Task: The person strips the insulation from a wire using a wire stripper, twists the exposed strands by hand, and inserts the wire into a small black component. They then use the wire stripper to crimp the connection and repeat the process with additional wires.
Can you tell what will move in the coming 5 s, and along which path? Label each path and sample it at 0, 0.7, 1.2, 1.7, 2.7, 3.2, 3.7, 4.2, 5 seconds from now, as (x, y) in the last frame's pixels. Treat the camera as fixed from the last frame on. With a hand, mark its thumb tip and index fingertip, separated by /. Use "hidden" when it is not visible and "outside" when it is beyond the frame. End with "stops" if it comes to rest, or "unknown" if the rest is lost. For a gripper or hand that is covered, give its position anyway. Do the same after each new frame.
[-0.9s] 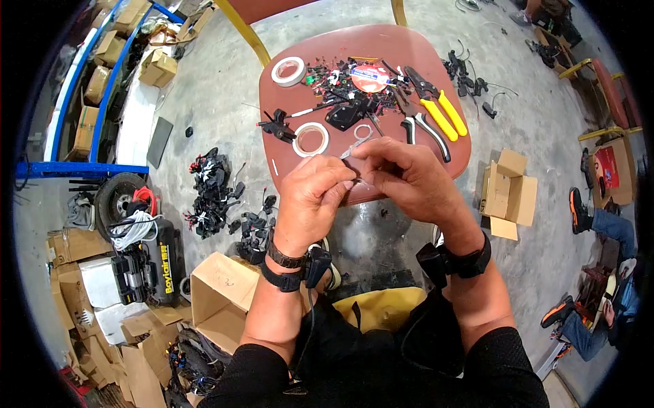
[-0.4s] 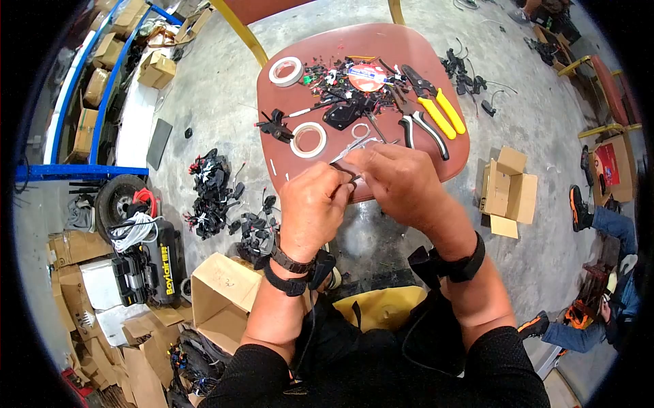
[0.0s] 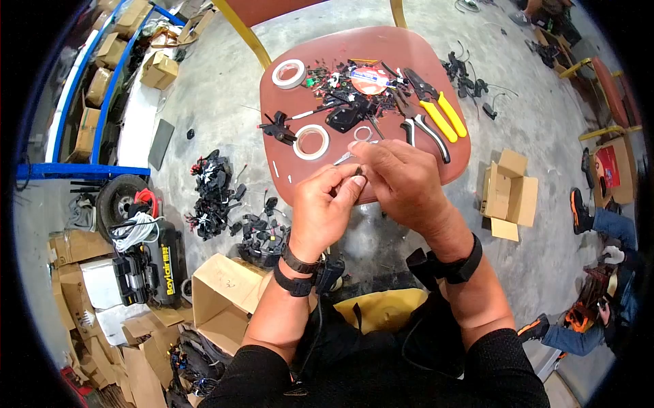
short black wire with connector: (359, 172) (356, 177) (356, 181) (355, 174) (356, 179) (351, 172) (353, 168) (353, 156) (347, 158)
left hand: (358, 181)/(359, 170) (351, 182)/(354, 172) (352, 190)/(351, 184) (359, 181)/(360, 178) (353, 187)/(351, 179) (350, 180)/(348, 172) (354, 176)/(355, 171) (352, 159)/(353, 155) (344, 161)/(348, 156)
right hand: (364, 171)/(359, 146) (372, 166)/(363, 148) (369, 174)/(359, 157) (364, 171)/(357, 151) (368, 174)/(355, 149) (366, 162)/(356, 127) (367, 157)/(355, 127) (368, 149)/(358, 119) (361, 153)/(352, 123)

